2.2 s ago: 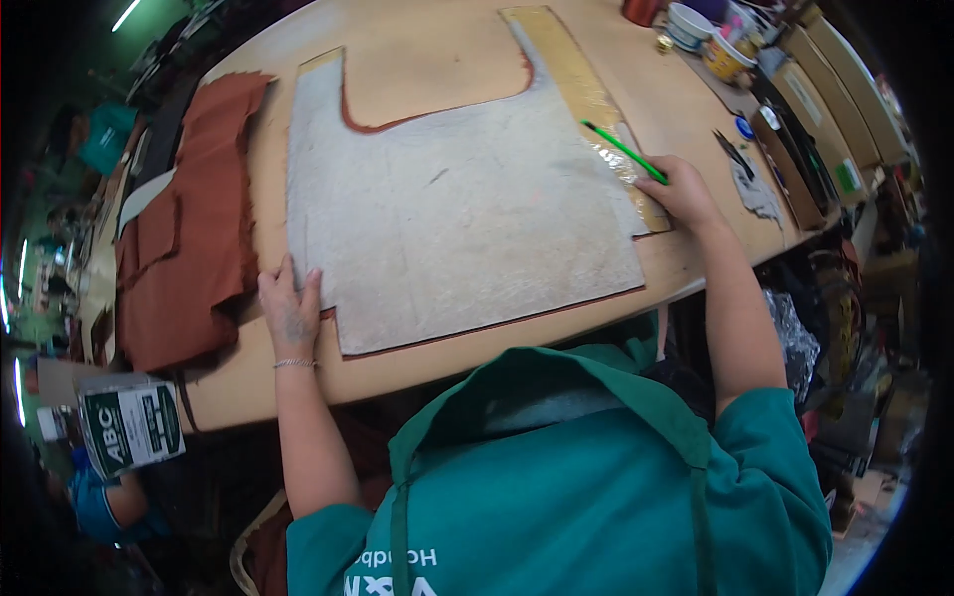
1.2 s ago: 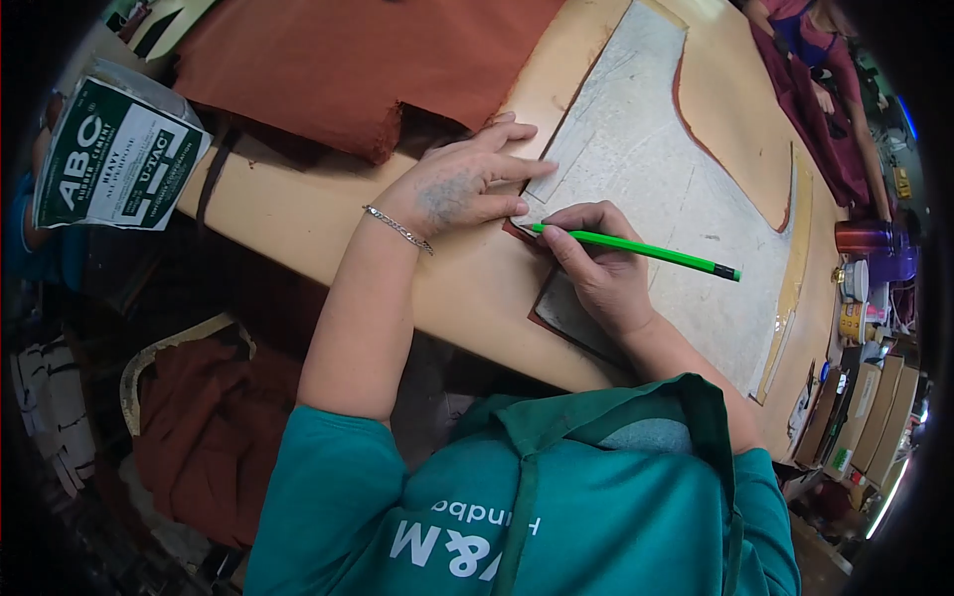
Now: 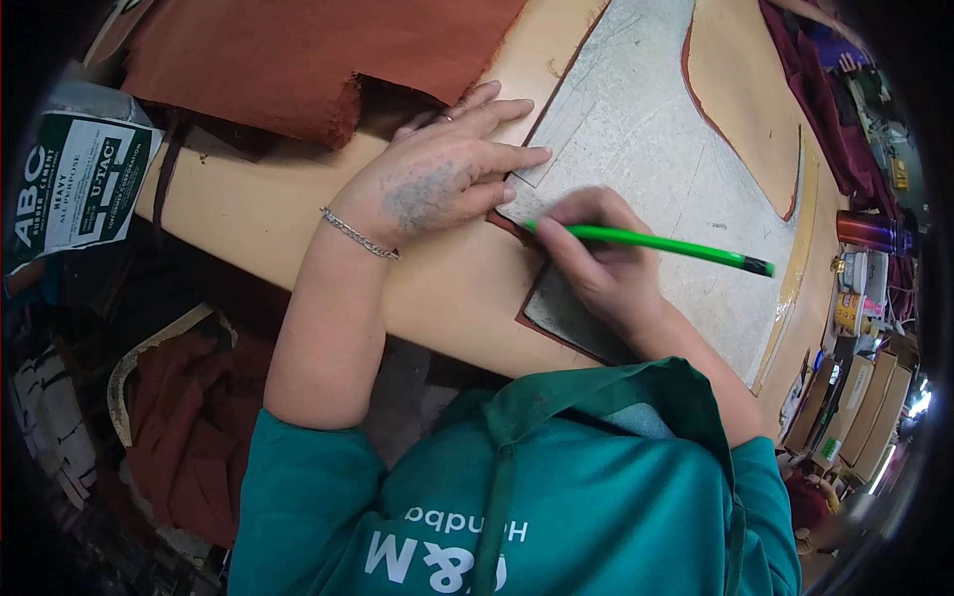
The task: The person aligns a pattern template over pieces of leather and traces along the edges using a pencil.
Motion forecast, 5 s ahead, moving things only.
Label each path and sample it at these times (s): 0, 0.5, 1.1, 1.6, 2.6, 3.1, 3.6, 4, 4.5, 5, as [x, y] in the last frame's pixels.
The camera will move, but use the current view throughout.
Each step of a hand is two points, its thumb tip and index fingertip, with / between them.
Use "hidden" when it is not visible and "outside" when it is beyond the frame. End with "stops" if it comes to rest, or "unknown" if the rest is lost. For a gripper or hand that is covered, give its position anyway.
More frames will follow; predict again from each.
green pencil: [650, 241] [684, 249] [633, 237] [653, 182] [634, 212] [683, 295] [662, 365] [652, 358] [699, 396] [718, 417]
left hand: [499, 190]/[538, 157] [499, 190]/[538, 155] [542, 317]/[532, 211] [544, 322]/[540, 215] [534, 317]/[539, 216] [530, 306]/[527, 218] [546, 302]/[548, 204] [543, 303]/[549, 203] [539, 302]/[552, 202] [671, 351]/[705, 278]
right hand: [544, 230]/[555, 230] [583, 241]/[595, 243] [545, 294]/[562, 283] [570, 231]/[589, 229] [548, 273]/[565, 266] [596, 300]/[600, 294] [571, 347]/[579, 345] [565, 345]/[575, 339] [628, 378]/[633, 375] [660, 395]/[665, 391]

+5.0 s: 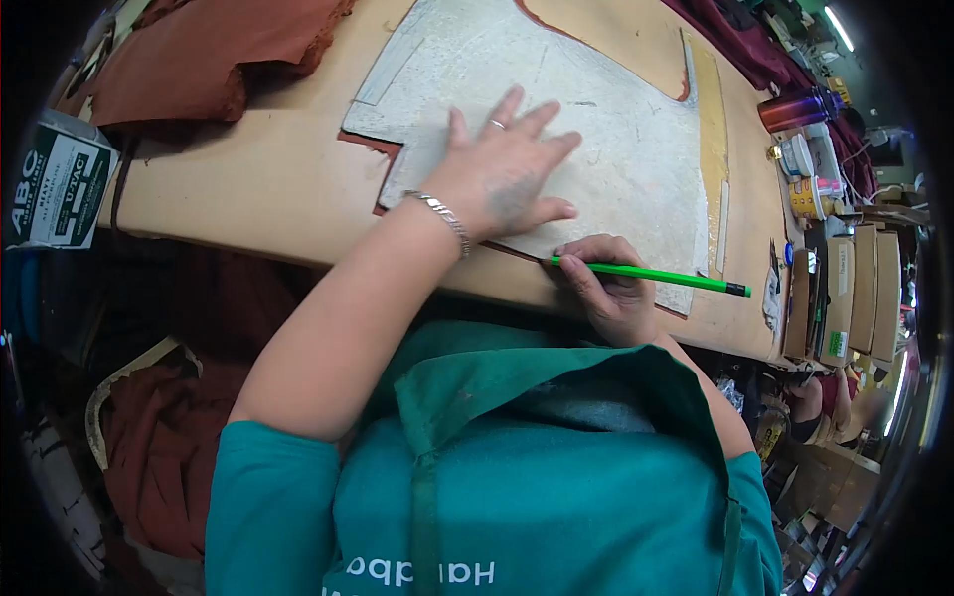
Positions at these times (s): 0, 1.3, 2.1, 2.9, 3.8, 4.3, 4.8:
green pencil: [648, 274] [710, 307] [752, 296] [580, 236] [757, 295] [755, 291] [782, 289]
left hand: [559, 217]/[565, 134] [630, 283]/[658, 213] [628, 253]/[653, 195] [453, 215]/[459, 113] [674, 283]/[693, 263] [682, 292]/[706, 254] [693, 288]/[713, 251]
right hand: [563, 265]/[567, 259] [662, 297]/[663, 297] [693, 286]/[696, 287] [483, 238]/[493, 232] [726, 273]/[722, 279] [718, 271]/[717, 277] [759, 274]/[752, 278]

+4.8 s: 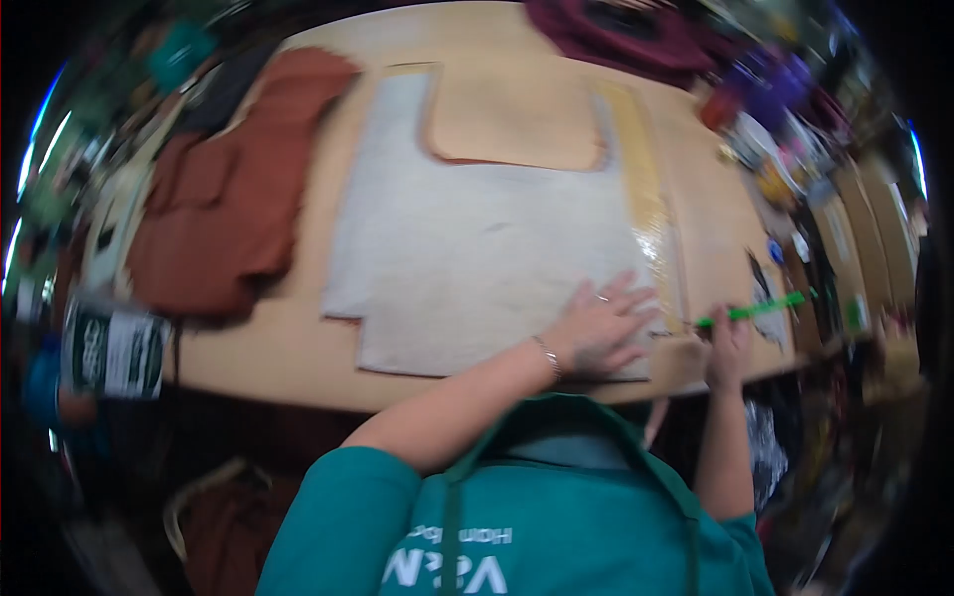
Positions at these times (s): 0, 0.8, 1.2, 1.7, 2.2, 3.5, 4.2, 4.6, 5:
green pencil: [748, 310] [473, 180] [492, 200] [365, 178] [314, 216] [342, 157] [336, 159] [349, 129] [344, 156]
left hand: [635, 356]/[650, 313] [399, 356]/[392, 324] [399, 354]/[395, 322] [415, 318]/[415, 287] unknown
right hand: [718, 306]/[713, 313] [440, 221]/[450, 217] [454, 228]/[464, 231] [339, 234]/[352, 225] [305, 277]/[321, 266] [324, 206]/[337, 199] [322, 212]/[332, 207] [332, 185]/[343, 179] [325, 210]/[333, 197]

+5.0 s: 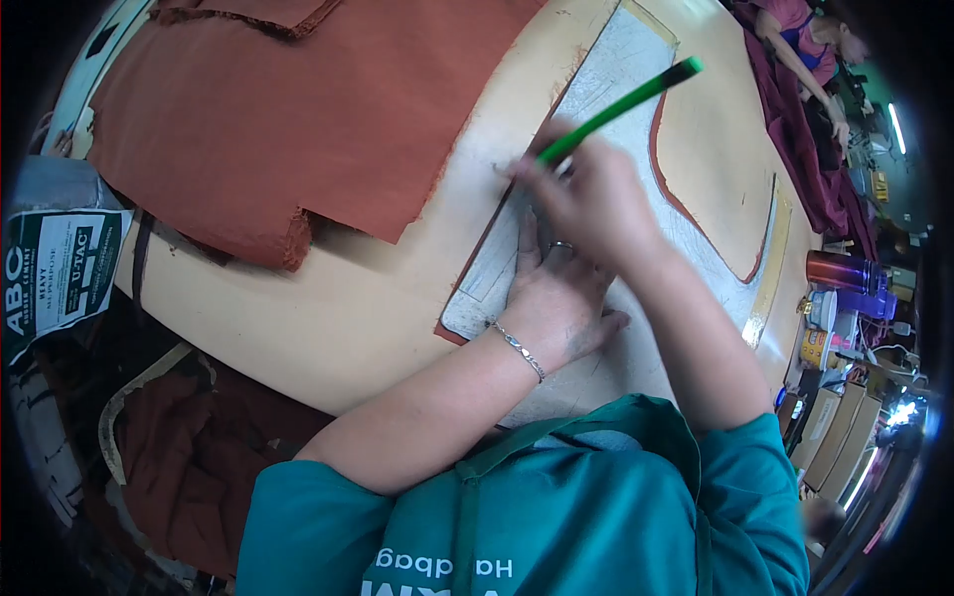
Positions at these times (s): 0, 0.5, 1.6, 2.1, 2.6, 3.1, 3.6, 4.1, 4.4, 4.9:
green pencil: [604, 116] [577, 164] [733, 176] [735, 168] outside outside outside [736, 51] [703, 107] [759, 108]
left hand: [613, 315]/[612, 239] [626, 309]/[622, 229] [634, 302]/[637, 230] [658, 47]/[654, 27] [657, 44]/[651, 23] [660, 46]/[651, 24] [658, 46]/[653, 25] [664, 52]/[660, 32] unknown
right hand: [519, 168]/[538, 154] [492, 226]/[513, 206] [695, 138]/[689, 147] [701, 134]/[693, 139] outside outside/[653, 1] outside/[650, 1] [691, 38]/[695, 44] [675, 98]/[682, 85] [711, 89]/[709, 95]

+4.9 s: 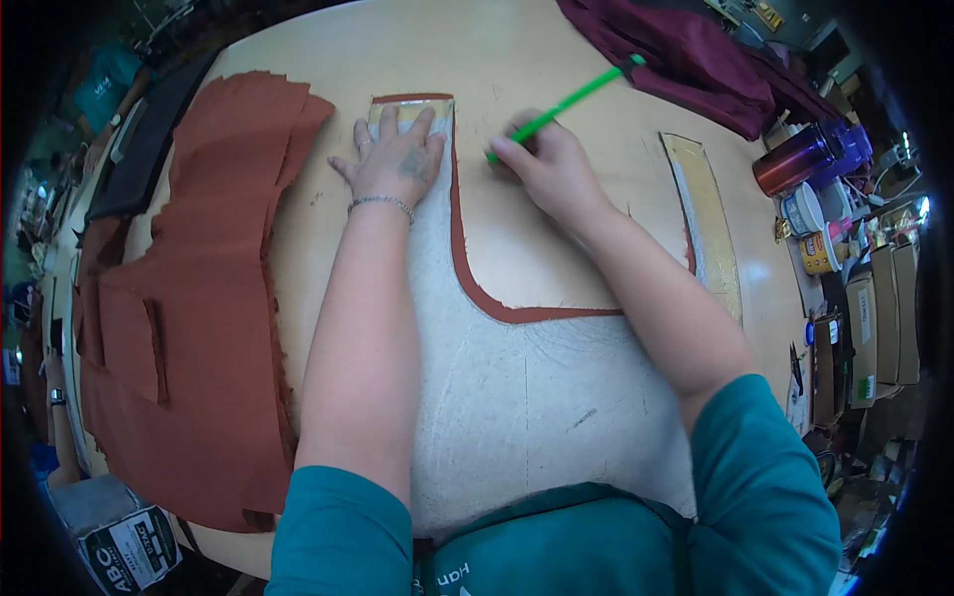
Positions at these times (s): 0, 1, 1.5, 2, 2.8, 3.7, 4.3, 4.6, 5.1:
green pencil: [563, 106] [552, 234] [504, 62] [559, 346] [631, 277] [739, 267] [757, 257] [744, 243] [738, 214]
right hand: [493, 143]/[499, 148] [523, 310]/[522, 298] [455, 90]/[464, 88] [507, 336]/[501, 323] [589, 320]/[597, 306] [698, 293]/[699, 289] [722, 267]/[714, 267] [708, 266]/[706, 265] [745, 252]/[739, 250]

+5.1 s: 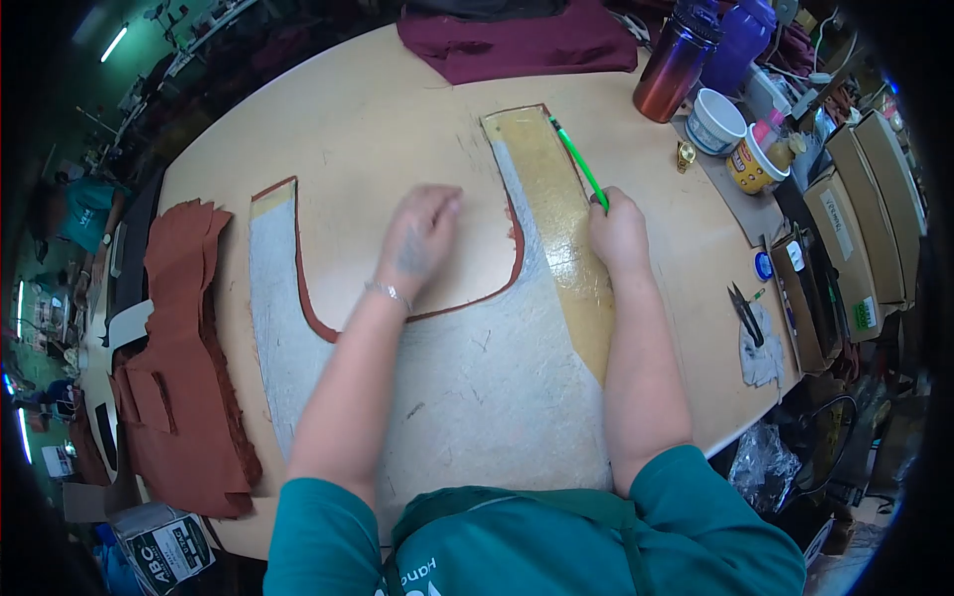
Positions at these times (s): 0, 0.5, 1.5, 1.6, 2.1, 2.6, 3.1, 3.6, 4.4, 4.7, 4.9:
green pencil: [581, 164] [597, 156] [567, 172] [567, 172] [544, 208] [543, 214] [493, 85] [515, 217] [538, 183] [490, 109] [488, 104]
left hand: [453, 206]/[455, 194] [467, 144]/[482, 124] [538, 277]/[548, 256] [559, 312]/[565, 278] [584, 354]/[568, 297] [581, 355]/[568, 297] [584, 352]/[570, 287] [579, 355]/[568, 304] [583, 350]/[568, 288] stops
right hand: [601, 203]/[600, 201] [586, 199]/[593, 198] [583, 211]/[591, 196] [583, 211]/[592, 197] [503, 252]/[506, 252] [506, 266]/[511, 260] [482, 112]/[486, 112] [475, 273]/[484, 267] [512, 239]/[517, 231] [482, 139]/[488, 136] [483, 89]/[489, 89]

